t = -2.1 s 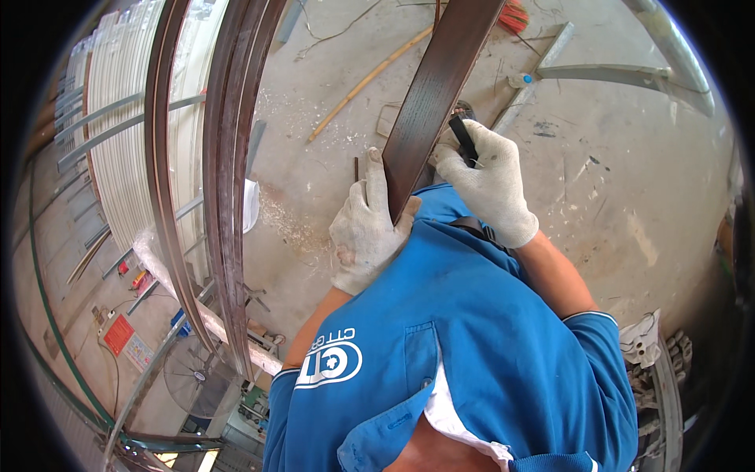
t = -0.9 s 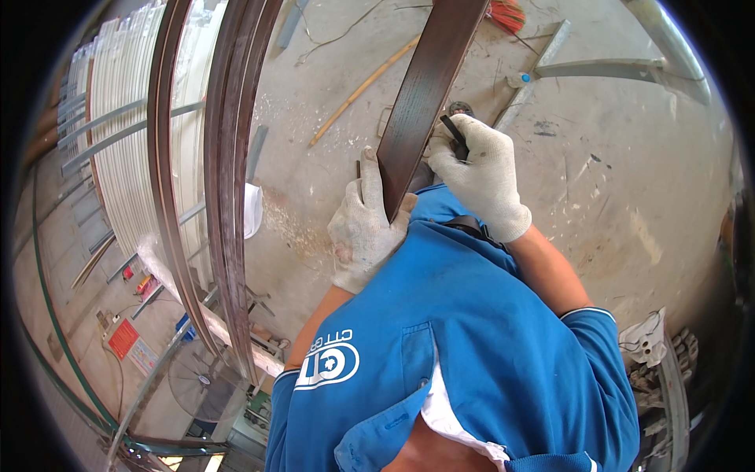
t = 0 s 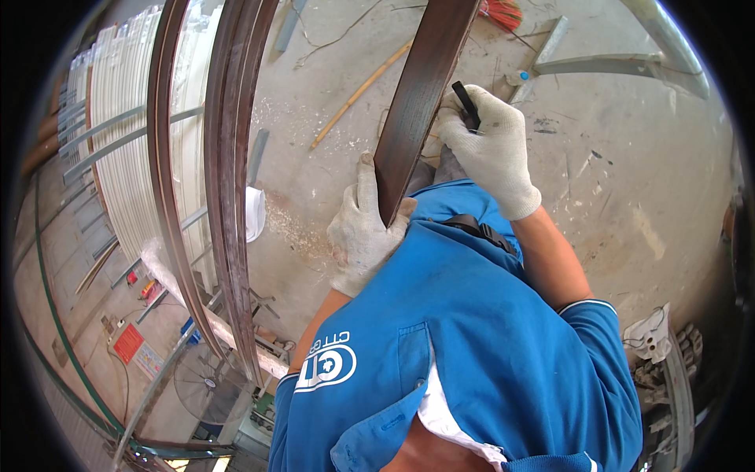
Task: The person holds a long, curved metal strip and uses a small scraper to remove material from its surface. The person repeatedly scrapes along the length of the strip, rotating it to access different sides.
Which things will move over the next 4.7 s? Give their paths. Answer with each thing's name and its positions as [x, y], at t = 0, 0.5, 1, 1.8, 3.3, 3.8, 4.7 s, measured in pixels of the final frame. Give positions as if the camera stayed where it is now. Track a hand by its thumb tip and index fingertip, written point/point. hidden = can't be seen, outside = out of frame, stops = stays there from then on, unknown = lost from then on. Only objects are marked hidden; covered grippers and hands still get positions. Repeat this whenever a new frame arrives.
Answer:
small black scraper blade: [466, 104] [496, 91] [491, 77] [467, 19] [432, 66] [430, 71] [436, 65]
left hand: [414, 205]/[358, 154] [423, 209]/[368, 154] [423, 209]/[369, 159] [419, 215]/[378, 172] [415, 218]/[378, 169] stops
right hand: [449, 109]/[448, 105] [461, 95]/[458, 85] [454, 83]/[447, 81] [476, 28]/[472, 20] [449, 73]/[437, 63] [448, 88]/[439, 75] [439, 86]/[439, 74]

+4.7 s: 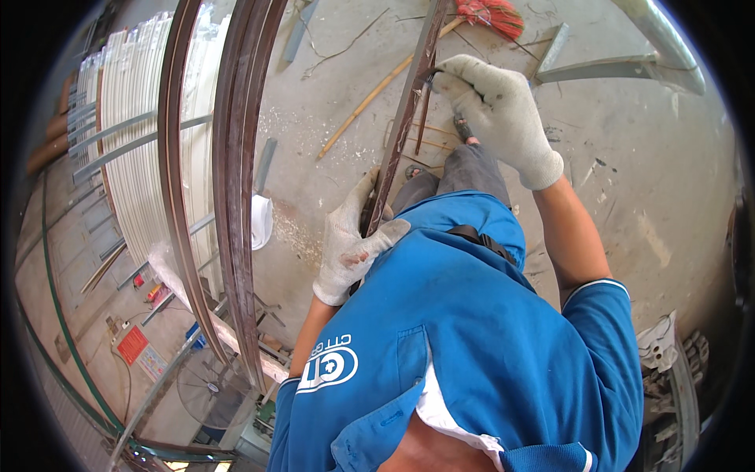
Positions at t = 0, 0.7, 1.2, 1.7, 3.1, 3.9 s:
long dark brown metal strip: [403, 118] [409, 116] [407, 121] [404, 122] [382, 174] [368, 226]
small black scraper blade: [429, 74] [460, 116] [472, 133] [455, 152] hidden [414, 164]
left hand: [411, 224]/[377, 173] [419, 212]/[369, 169] [416, 217]/[373, 169] [418, 210]/[368, 164] [382, 276]/[364, 231] [362, 296]/[373, 245]
right hand: [432, 94]/[433, 83] [434, 128]/[430, 119] [427, 137]/[437, 127] [426, 162]/[426, 156] [397, 270]/[396, 267] [381, 188]/[384, 155]

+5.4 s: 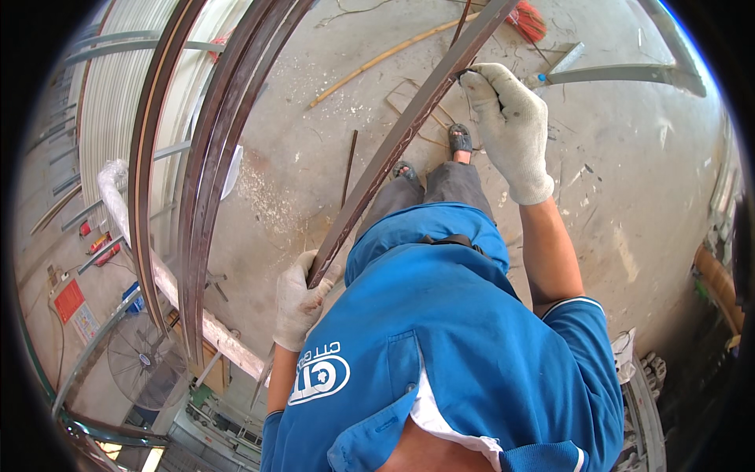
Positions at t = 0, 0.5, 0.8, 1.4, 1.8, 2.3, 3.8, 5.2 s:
long dark brown metal strip: [392, 147] [390, 149] [388, 152] [382, 160] [377, 172] [360, 195] [357, 201] [359, 207]
small black scraper blade: [465, 74] [480, 95] [460, 140] [470, 154] [446, 161] [477, 101] [456, 158] [457, 168]
left hand: [339, 266]/[329, 264] [339, 266]/[330, 266] [338, 266]/[329, 266] [333, 264]/[325, 261] [335, 262]/[325, 258] [324, 289]/[317, 276] [320, 293]/[304, 284] [322, 293]/[303, 282]
right hand: [463, 81]/[464, 76] [454, 89]/[458, 82] [430, 144]/[438, 135] [415, 169]/[418, 119] [408, 181]/[400, 162] [452, 105]/[441, 78] [424, 135]/[419, 124] [438, 155]/[430, 142]

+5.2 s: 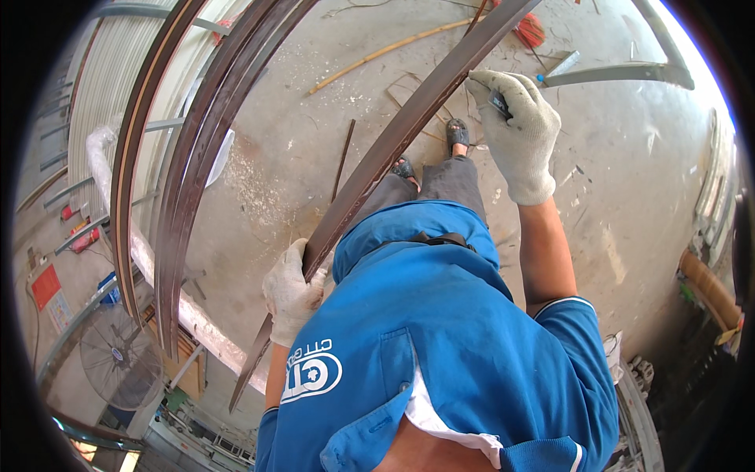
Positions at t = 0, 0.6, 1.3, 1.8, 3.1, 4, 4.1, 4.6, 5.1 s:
long dark brown metal strip: [377, 160] [385, 162] [379, 170] [364, 185] [299, 248] [267, 277] [267, 280] [262, 316] [264, 310]
small black scraper blade: [500, 104] [499, 98] [478, 205] [580, 348] [390, 249] hidden hidden hidden hidden
left hand: [329, 255]/[306, 245] [330, 268]/[309, 242] [330, 265]/[313, 246] [335, 249]/[314, 237] [280, 313]/[270, 300] [261, 341]/[257, 340] [261, 340]/[257, 340] [259, 354]/[255, 347] [264, 350]/[262, 343]
right hand: [482, 92]/[477, 76] [477, 87]/[477, 81] [448, 226]/[449, 227] [527, 388]/[518, 375] [388, 266]/[383, 244] [305, 201]/[279, 196] [293, 219]/[269, 214] [274, 311]/[249, 312] [268, 348]/[252, 345]

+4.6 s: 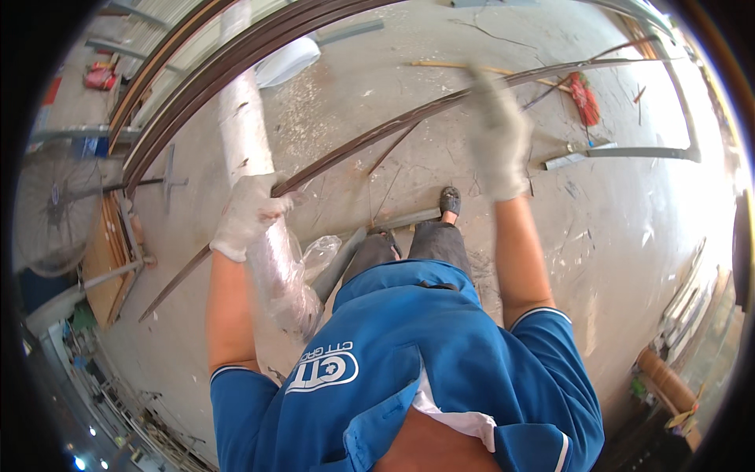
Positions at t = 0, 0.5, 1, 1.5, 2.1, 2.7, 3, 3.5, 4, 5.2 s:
long dark brown metal strip: [368, 138] [387, 126] [450, 111] [452, 113] [447, 116] [445, 114] [444, 115] [443, 115] [442, 114] [435, 124]
small black scraper blade: hidden hidden [605, 113] [600, 102] [592, 103] [604, 109] [593, 96] [602, 116] [595, 101] [601, 119]
left hand: [309, 196]/[298, 192] [331, 187]/[318, 188] [319, 199]/[299, 193] [305, 210]/[286, 195] [305, 214]/[290, 193] [308, 209]/[287, 192] [310, 207]/[286, 191] [300, 215]/[290, 191] [308, 209]/[289, 190] [307, 211]/[291, 190]
right hand: [471, 95]/[468, 64] [348, 180]/[334, 157] [608, 106]/[606, 102] [594, 86]/[599, 82] [587, 95]/[593, 83] [598, 89]/[601, 85] [589, 84]/[595, 83] [586, 97]/[586, 100] [590, 85]/[592, 84] [588, 99]/[579, 97]

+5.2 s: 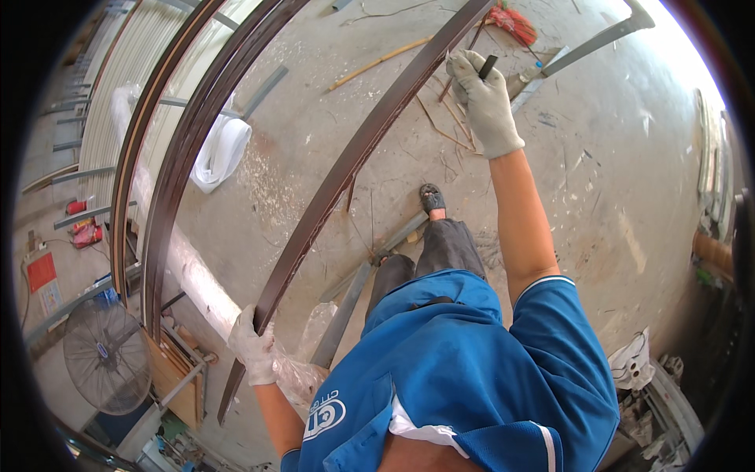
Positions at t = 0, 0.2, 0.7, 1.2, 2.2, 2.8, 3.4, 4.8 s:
long dark brown metal strip: [340, 175] [338, 177] [334, 180] [328, 187] [322, 191] [309, 196] [293, 203] [312, 199]
small black scraper blade: [487, 67] [487, 84] [462, 113] [461, 93] [418, 146] [451, 26] hidden [416, 73]
right hand: [455, 56]/[446, 60] [451, 74]/[440, 74] [422, 130]/[422, 113] [429, 81]/[433, 68] [398, 141]/[391, 131] [457, 35]/[450, 19] [325, 180]/[305, 176] [396, 78]/[397, 68]

